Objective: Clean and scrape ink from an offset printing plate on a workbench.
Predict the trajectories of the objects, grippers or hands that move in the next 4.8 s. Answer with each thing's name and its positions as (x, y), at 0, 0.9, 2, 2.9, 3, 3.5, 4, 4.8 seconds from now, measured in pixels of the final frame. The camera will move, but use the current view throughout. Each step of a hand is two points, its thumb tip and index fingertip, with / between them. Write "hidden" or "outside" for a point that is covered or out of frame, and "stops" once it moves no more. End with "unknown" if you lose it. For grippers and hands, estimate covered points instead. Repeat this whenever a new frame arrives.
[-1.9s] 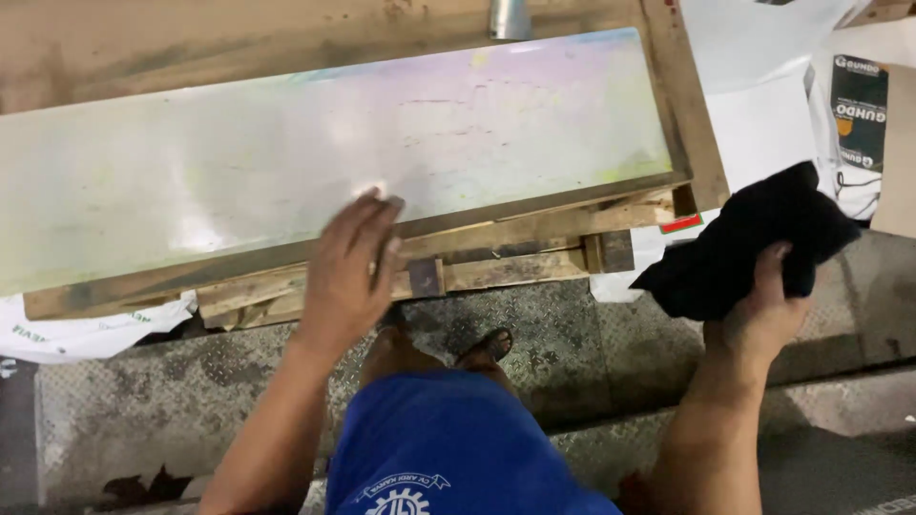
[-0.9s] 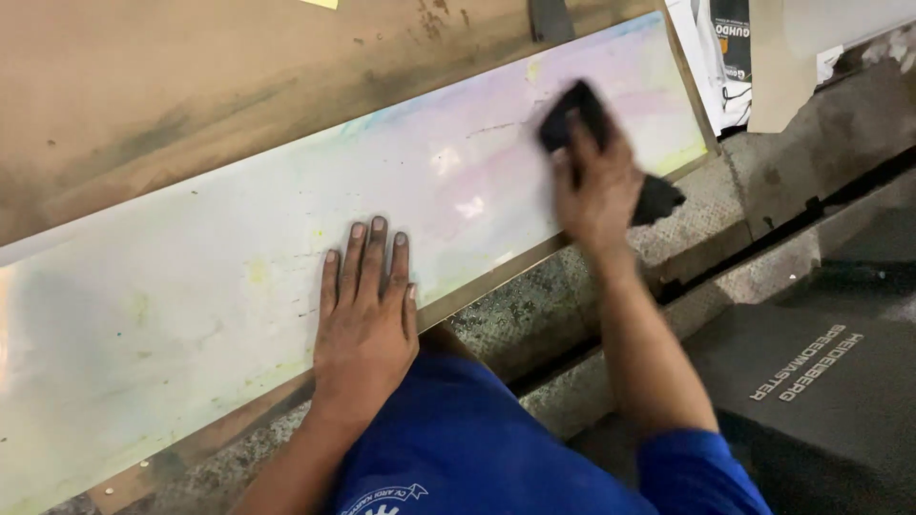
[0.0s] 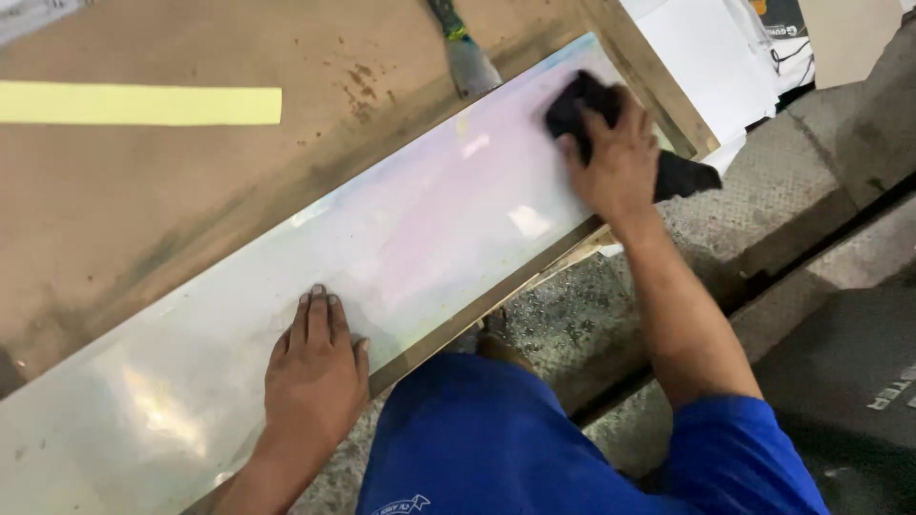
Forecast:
black cleaning rag: (594, 114) (610, 110) (590, 63) (534, 118) (461, 212) (590, 189) (661, 141) (440, 251)
long white ink-stained printing plate sheet: (279, 308) (271, 309) (317, 307) (329, 315) (327, 309) (334, 305) (326, 295) (327, 300)
left hand: (363, 342)/(332, 298) (426, 238)/(399, 173) (408, 308)/(360, 252) (410, 305)/(360, 252) (409, 303)/(359, 250) (409, 303)/(359, 249) (413, 302)/(365, 249) (410, 308)/(362, 256)
right hand: (565, 143)/(584, 108) (591, 135)/(615, 106) (571, 80)/(605, 49) (520, 136)/(548, 112) (477, 219)/(494, 188) (586, 199)/(605, 180) (638, 155)/(652, 145) (461, 270)/(467, 232)

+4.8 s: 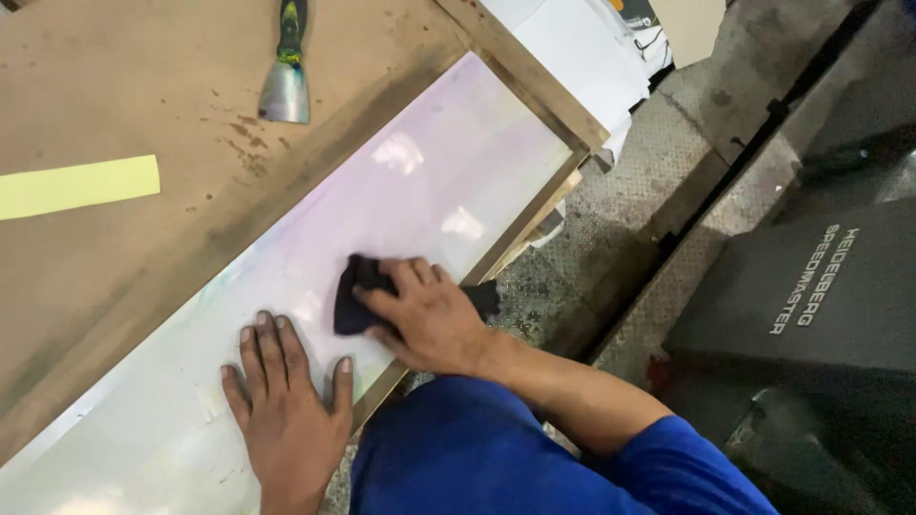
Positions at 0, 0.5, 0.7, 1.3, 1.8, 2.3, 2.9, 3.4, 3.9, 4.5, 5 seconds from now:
black cleaning rag: (366, 295) (309, 272) (391, 125) (427, 88) (439, 57) (89, 451) (122, 433) (153, 422) (322, 299) (225, 346) (386, 108)
long white ink-stained printing plate sheet: (258, 358) (252, 380) (241, 379) (238, 388) (189, 465) (153, 468) (122, 499) (110, 497) (127, 491) (137, 479) (143, 470)
left hand: (346, 366)/(278, 324) (355, 360)/(288, 319) (354, 364)/(284, 320) (348, 357)/(274, 318) outside outside outside outside outside outside outside
right hand: (393, 310)/(390, 270) (344, 281)/(333, 239) (400, 155)/(406, 123) (423, 115)/(438, 78) (440, 84)/(450, 46) (126, 484)/(91, 440) (155, 440)/(132, 403) (183, 458)/(168, 408) (323, 331)/(338, 297) (243, 384)/(237, 341) (378, 128)/(401, 104)

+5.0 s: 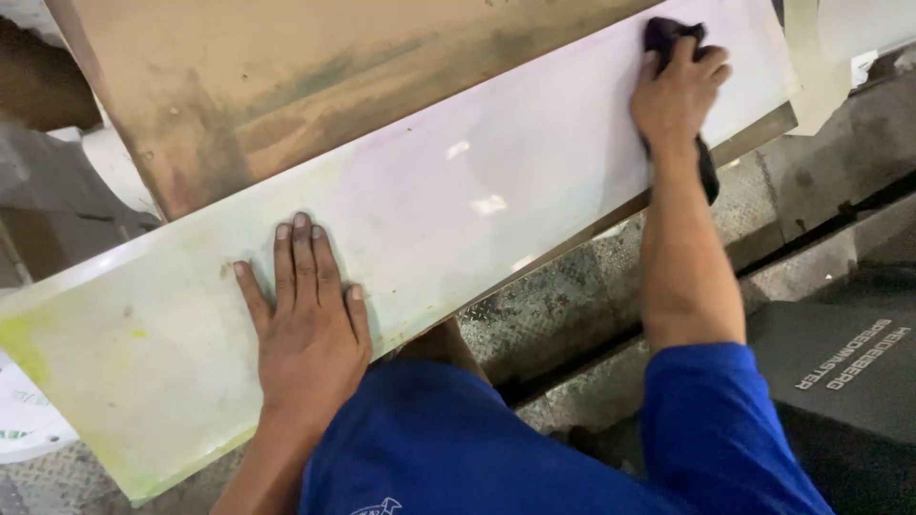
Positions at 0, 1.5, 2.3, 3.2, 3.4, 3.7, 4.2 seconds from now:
black cleaning rag: (670, 43) (754, 41) (534, 139) (486, 88) (647, 22) outside (725, 27)
long white ink-stained printing plate sheet: (401, 229) (407, 255) (393, 239) (392, 230) (404, 224) (421, 222) (394, 245)
left hand: (355, 294)/(312, 232) (329, 316)/(299, 270) (330, 307)/(287, 260) (329, 292)/(294, 244) (342, 296)/(307, 244) (350, 302)/(314, 247) (322, 298)/(291, 253)
right hand: (651, 57)/(683, 46) (731, 51)/(760, 18) (544, 161)/(538, 107) (485, 126)/(479, 65) (638, 43)/outside (728, 2)/outside (726, 37)/(762, 6)

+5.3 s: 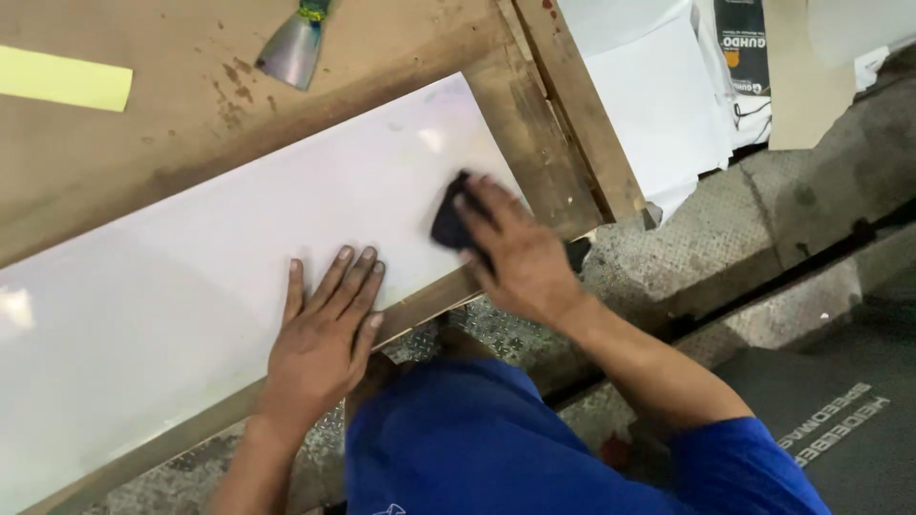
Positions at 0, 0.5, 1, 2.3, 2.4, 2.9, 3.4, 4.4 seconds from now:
black cleaning rag: (461, 217) (455, 190) (462, 106) (430, 74) (396, 112) (379, 223) (351, 197) (352, 143)
long white ink-stained printing plate sheet: (86, 351) (64, 380) (60, 372) (98, 343) (109, 341) (35, 376) (31, 389) (58, 392)
right hand: (464, 253)/(462, 199) (464, 228)/(454, 169) (463, 138)/(467, 78) (418, 126)/(421, 57) (394, 159)/(398, 85) (400, 242)/(375, 178) (373, 236)/(325, 184) (370, 183)/(330, 121)

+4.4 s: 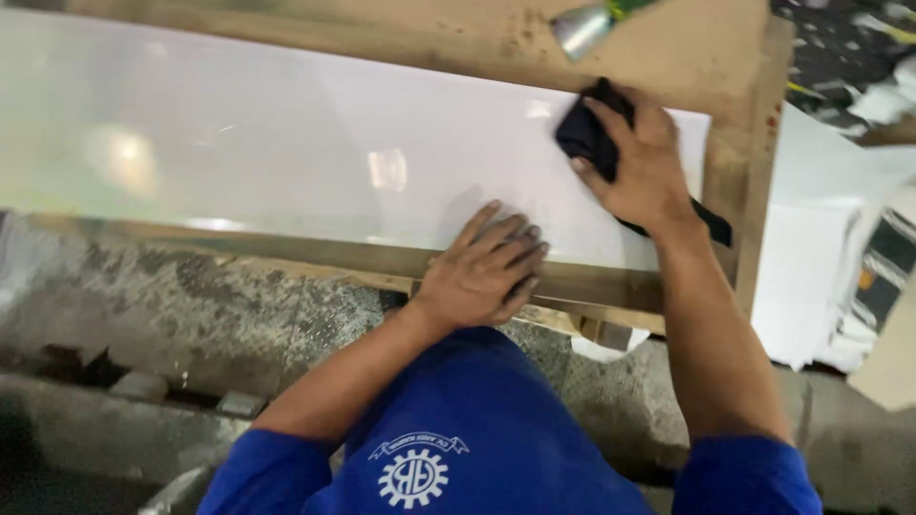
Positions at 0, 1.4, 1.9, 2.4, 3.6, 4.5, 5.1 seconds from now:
black cleaning rag: (593, 129) (207, 143) (178, 188) hidden (143, 164) (144, 69) (92, 128)
long white ink-stained printing plate sheet: (272, 143) (316, 111) (308, 114) (297, 132) (311, 162) (304, 154) (303, 139)
left hand: (528, 273)/(533, 237) (400, 266)/(397, 209) (421, 275)/(412, 220) (397, 289)/(386, 236) (388, 288)/(383, 245) (384, 279)/(375, 232) (382, 275)/(376, 232)
right hand: (577, 166)/(593, 101) (229, 168)/(191, 126) (202, 211)/(146, 177) unknown

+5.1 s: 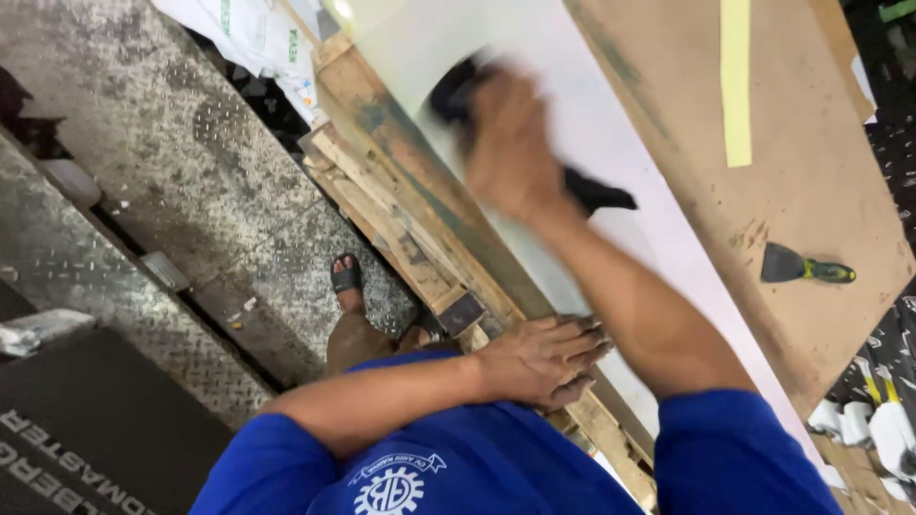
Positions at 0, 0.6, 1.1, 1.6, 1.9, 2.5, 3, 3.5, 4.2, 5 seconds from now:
black cleaning rag: (465, 97) (589, 121) (614, 135) (517, 219) (512, 118) (527, 98) (604, 71) (526, 140) (506, 198) (510, 244)
long white ink-stained printing plate sheet: (601, 236) (590, 241) (639, 315) (683, 397) (665, 399) (656, 390) (649, 402) (661, 399) (669, 389) (667, 402)
left hand: (588, 383)/(604, 346) (582, 388)/(604, 350) (579, 384)/(609, 341) (551, 352)/(569, 314) (558, 359)/(570, 322) (551, 356)/(565, 324) (552, 359)/(565, 327) (551, 359)/(566, 325) (552, 354)/(567, 324) (551, 367)/(573, 341)
right hand: (468, 152)/(484, 111) (570, 127)/(603, 101) (593, 157)/(624, 122) (531, 243)/(534, 203) (507, 132)/(536, 97) (506, 135)/(526, 106) (570, 94)/(608, 59) (537, 153)/(561, 112) (518, 211)/(523, 173) (515, 259)/(503, 223)

